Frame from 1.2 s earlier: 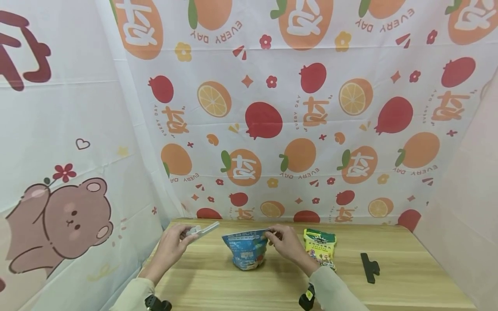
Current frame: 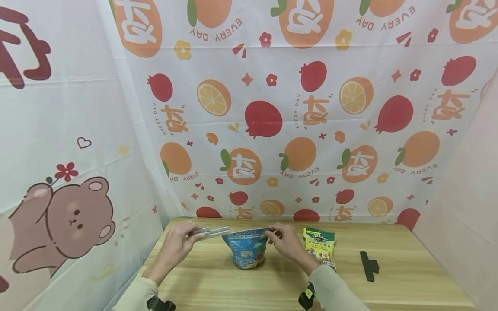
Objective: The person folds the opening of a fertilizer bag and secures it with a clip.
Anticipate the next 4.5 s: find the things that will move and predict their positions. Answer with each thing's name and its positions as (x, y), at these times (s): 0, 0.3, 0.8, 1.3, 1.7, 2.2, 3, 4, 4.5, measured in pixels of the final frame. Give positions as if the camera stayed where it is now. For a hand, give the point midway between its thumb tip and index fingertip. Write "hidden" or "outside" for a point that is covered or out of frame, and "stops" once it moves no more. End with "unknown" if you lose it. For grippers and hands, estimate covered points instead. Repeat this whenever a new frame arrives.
white bag clip: (210, 233) (211, 235) (215, 235) (222, 233) (227, 233) (233, 231) (236, 230) (248, 231) (251, 231)
left hand: (191, 235) (191, 238) (196, 237) (202, 237) (208, 235) (214, 234) (216, 234) (231, 233) (233, 233)

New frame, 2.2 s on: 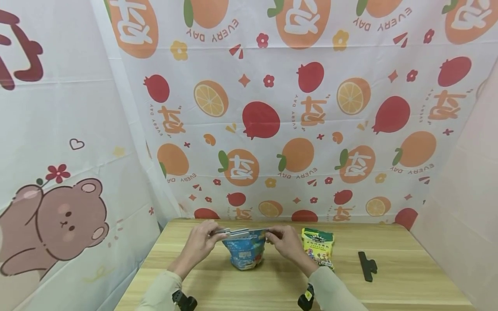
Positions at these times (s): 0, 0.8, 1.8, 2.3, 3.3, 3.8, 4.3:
white bag clip: (231, 232) (234, 231) (246, 232) (249, 233) (250, 232) (244, 233) (245, 232)
left hand: (212, 235) (214, 235) (229, 234) (231, 235) (232, 233) (223, 239) (223, 239)

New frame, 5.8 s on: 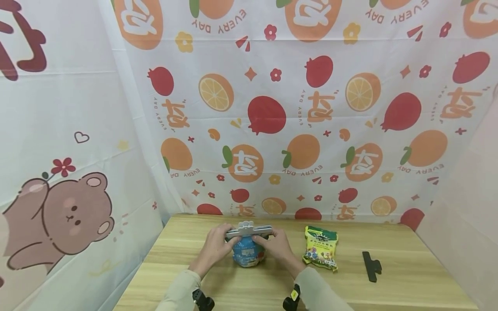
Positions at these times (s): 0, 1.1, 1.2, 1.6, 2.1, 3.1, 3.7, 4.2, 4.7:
white bag clip: (248, 230) (244, 224) (243, 224) (240, 221) (239, 221) (239, 216) stops
blue fertilizer bag: (248, 249) (246, 245) (245, 245) (244, 242) (244, 242) (243, 238) stops
left hand: (226, 237) (219, 230) (218, 230) (215, 229) (213, 230) (208, 227) (208, 226) (207, 229) (210, 230)
right hand: (240, 235) (241, 227) (241, 230) (237, 245) (242, 245) (242, 244) (242, 241) (240, 242) (237, 244)

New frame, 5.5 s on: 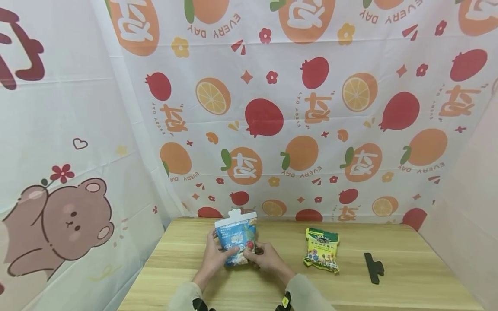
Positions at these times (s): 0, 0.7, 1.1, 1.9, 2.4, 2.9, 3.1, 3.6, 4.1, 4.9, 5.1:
white bag clip: (236, 219) (236, 218) (235, 218) (234, 220) (233, 222) (232, 223) (232, 224) (231, 225) stops

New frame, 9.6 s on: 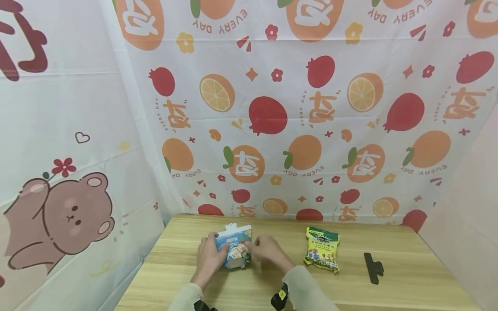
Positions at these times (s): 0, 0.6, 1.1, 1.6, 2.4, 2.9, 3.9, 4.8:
left hand: (209, 241) (227, 238) (252, 250) (267, 254) (277, 253) (283, 254) (294, 252) (299, 249)
right hand: (236, 250) (243, 242) (263, 252) (290, 254) (316, 252) (321, 249) stops

